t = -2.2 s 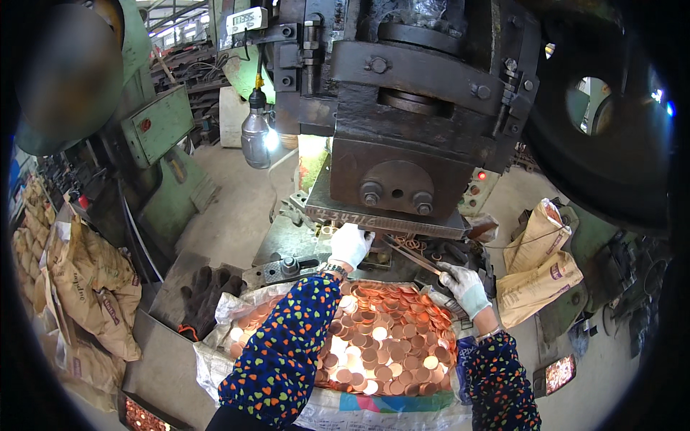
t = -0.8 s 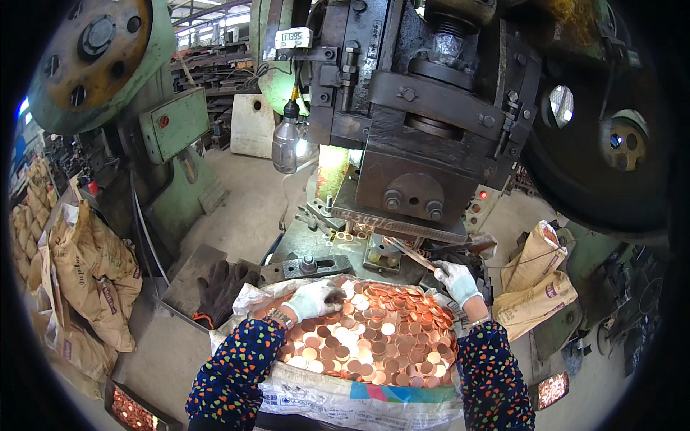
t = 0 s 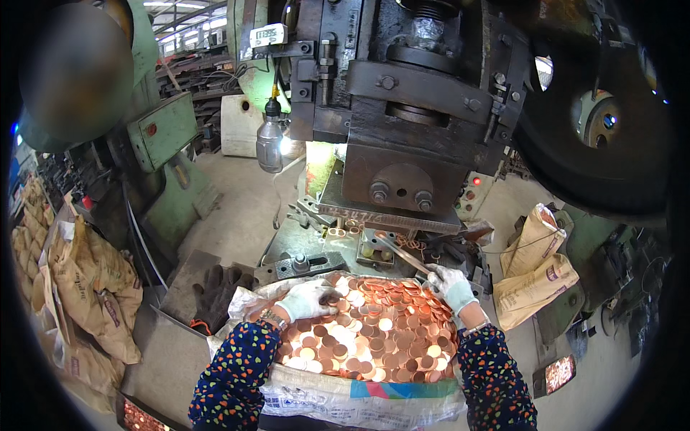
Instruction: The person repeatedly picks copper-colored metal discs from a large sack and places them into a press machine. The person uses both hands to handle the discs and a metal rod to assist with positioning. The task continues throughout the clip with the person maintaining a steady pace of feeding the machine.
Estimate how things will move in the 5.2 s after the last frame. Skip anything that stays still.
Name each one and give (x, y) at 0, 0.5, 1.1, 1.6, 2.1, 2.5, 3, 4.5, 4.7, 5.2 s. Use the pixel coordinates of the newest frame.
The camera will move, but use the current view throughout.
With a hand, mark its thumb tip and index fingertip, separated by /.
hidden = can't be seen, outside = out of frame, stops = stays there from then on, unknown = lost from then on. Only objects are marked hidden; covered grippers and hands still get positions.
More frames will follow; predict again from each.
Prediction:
metal tongs: (408, 256) (384, 313) (382, 314) (386, 310) (423, 252) (433, 244) (416, 256) (389, 308) (388, 307) (417, 293)
copper disc: hidden hidden hidden hidden (339, 264) (359, 240) (374, 236) (379, 235) hidden hidden
left hand: (335, 309)/(337, 296) (329, 321)/(337, 304) (338, 299)/(339, 293) (331, 284)/(332, 281) (332, 261)/(332, 258) (354, 237)/(352, 236) (377, 236)/(368, 235) (336, 297)/(335, 285) (333, 298)/(330, 285) (330, 303)/(330, 282)
right hand: (427, 277)/(428, 267) (411, 326)/(407, 319) (409, 329)/(409, 319) (419, 327)/(417, 318) (447, 270)/(445, 259) (445, 256)/(445, 245) (441, 275)/(441, 264) (416, 324)/(416, 315) (415, 324)/(416, 315) (437, 308)/(436, 300)

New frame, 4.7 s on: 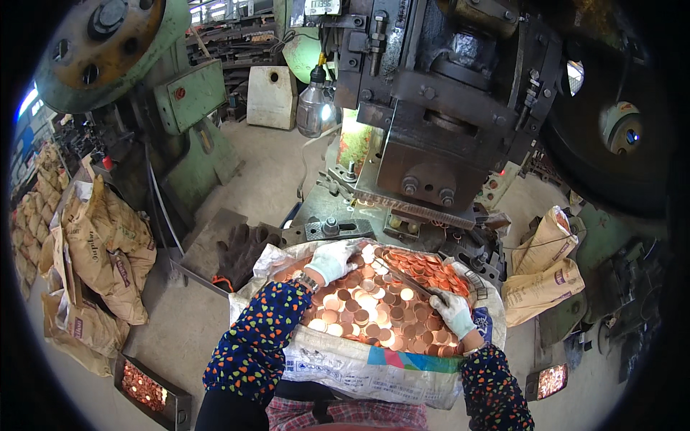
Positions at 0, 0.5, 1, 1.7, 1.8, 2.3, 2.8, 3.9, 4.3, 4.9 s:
metal tongs: (409, 280) (439, 268) (437, 219) (442, 231) (441, 231) (433, 233) (401, 285) (402, 283) (442, 253) (456, 221)
copper disc: hidden hidden (364, 248) (402, 209) (401, 209) (409, 207) (409, 207) hidden hidden hidden
copper disc: hidden hidden hidden hidden hidden hidden hidden hidden (370, 250) (388, 209)
left hand: (356, 265)/(355, 253) (353, 271)/(354, 250) (359, 249)/(358, 243) (402, 210)/(392, 206) (403, 210)/(395, 207) (395, 222)/(394, 215) (356, 272)/(358, 257) (356, 262)/(356, 255) (361, 251)/(359, 246) (383, 210)/(379, 205)
right hand: (433, 299)/(434, 291) (457, 284)/(455, 278) (458, 236)/(458, 225) (464, 253)/(465, 243) (462, 253)/(463, 244) (455, 254)/(455, 245) (427, 303)/(425, 294) (429, 303)/(428, 294) (468, 276)/(468, 267) (465, 235)/(465, 226)

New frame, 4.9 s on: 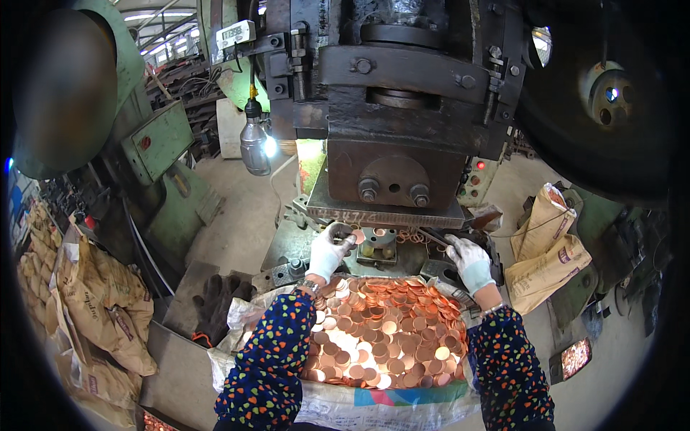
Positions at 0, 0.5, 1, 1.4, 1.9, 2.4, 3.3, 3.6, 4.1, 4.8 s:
metal tongs: (434, 236) (436, 242) (415, 248) (390, 309) (417, 253) (420, 243) (405, 247) (405, 243) (403, 242) (394, 272)
copper disc: (357, 236) (371, 231) (377, 230) stops
left hand: (353, 238)/(349, 232) (376, 230)/(361, 230) (376, 234)/(370, 231) (336, 287)/(336, 278) (331, 302)/(333, 291) (329, 302)/(330, 291) (323, 302)/(325, 291) (324, 302)/(326, 292) (324, 303)/(326, 293) (330, 311)/(331, 295)
right hand: (447, 250)/(446, 239) (449, 257)/(447, 246) (445, 268)/(444, 257) (428, 320)/(424, 309) (446, 272)/(447, 262) (441, 259)/(442, 251) (428, 278)/(431, 256) (429, 277)/(428, 255) (427, 266)/(431, 249) (423, 287)/(420, 276)

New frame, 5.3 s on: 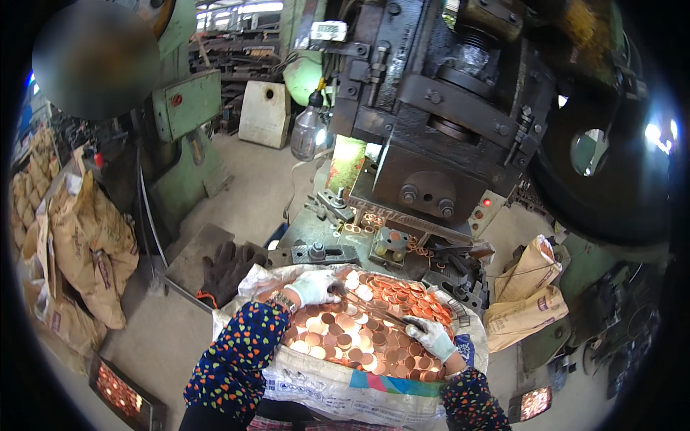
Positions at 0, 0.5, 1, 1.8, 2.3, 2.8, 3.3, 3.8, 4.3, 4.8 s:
metal tongs: (378, 311) (388, 312) (387, 318) (423, 250) (430, 261) (420, 257) (389, 302) (383, 304) (385, 306) (432, 263)
copper disc: hidden hidden hidden (351, 270) (388, 238) (394, 237) (394, 237) (394, 237) hidden hidden
left hand: (339, 304)/(341, 289) (342, 283)/(344, 272) (348, 280)/(350, 271) (348, 270)/(345, 263) (389, 236)/(376, 234) (385, 248)/(384, 241) (342, 293)/(340, 284) (344, 291)/(337, 274) (341, 281)/(341, 269) (347, 262)/(344, 256)
right hand: (408, 329)/(408, 318) (414, 329)/(412, 321) (419, 343)/(412, 332) (440, 263)/(440, 254) (448, 282)/(449, 271) (438, 277)/(438, 268) (407, 320)/(405, 309) (402, 322)/(400, 312) (403, 324)/(405, 313) (452, 282)/(454, 274)

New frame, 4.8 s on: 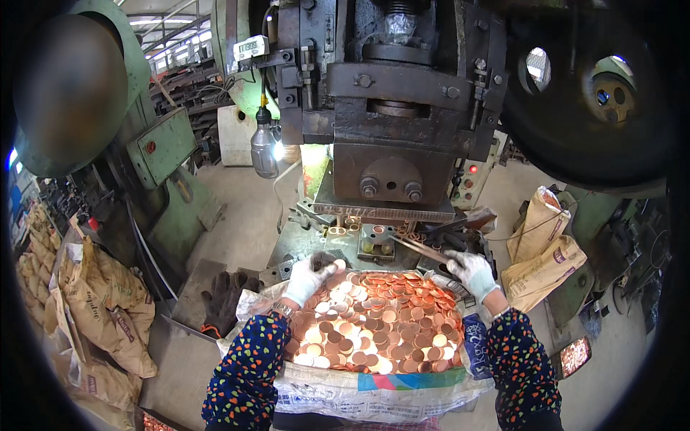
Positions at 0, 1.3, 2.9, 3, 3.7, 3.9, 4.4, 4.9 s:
metal tongs: (422, 248) (407, 246) (400, 303) (403, 299) (425, 232) (428, 237) (423, 248) (417, 247)
copper disc: (339, 265) (379, 230) hidden hidden hidden hidden hidden hidden
copper disc: hidden hidden hidden hidden hidden (336, 308) (366, 255) (371, 232)
left hand: (335, 266)/(332, 262) (370, 245)/(366, 236) (328, 311)/(329, 297) (325, 310)/(324, 297) (320, 310)/(319, 301) (331, 314)/(332, 308) (361, 250)/(360, 248) (373, 230)/(363, 230)
right hand: (447, 264)/(448, 254) (434, 264)/(433, 253) (420, 315)/(420, 305) (427, 311)/(425, 302) (438, 244)/(438, 233) (445, 250)/(445, 238) (451, 264)/(450, 255) (444, 264)/(444, 254)

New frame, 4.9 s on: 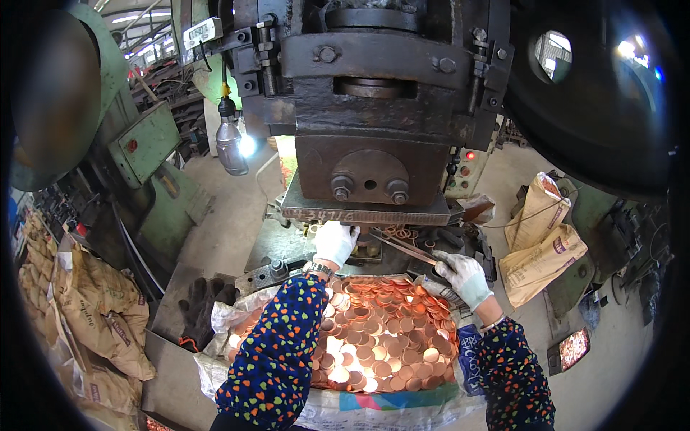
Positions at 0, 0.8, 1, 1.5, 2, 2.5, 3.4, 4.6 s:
metal tongs: (408, 248) (397, 240) (399, 241) (399, 242) (399, 244) (376, 295) (380, 315) (407, 245)
copper disc: hidden hidden hidden hidden hidden hidden (316, 283) (362, 230)
left hand: (358, 227)/(348, 227) (321, 313)/(320, 299) (322, 310)/(319, 298) (318, 304)/(318, 297) (316, 300)/(315, 293) (317, 296)/(317, 290) (313, 289)/(309, 277) (363, 228)/(350, 227)
right hand: (438, 268)/(437, 255) (423, 258)/(424, 247) (426, 260)/(428, 249) (425, 262)/(427, 250) (427, 265)/(428, 253) (414, 312)/(410, 302) (414, 336)/(411, 318) (433, 262)/(430, 246)

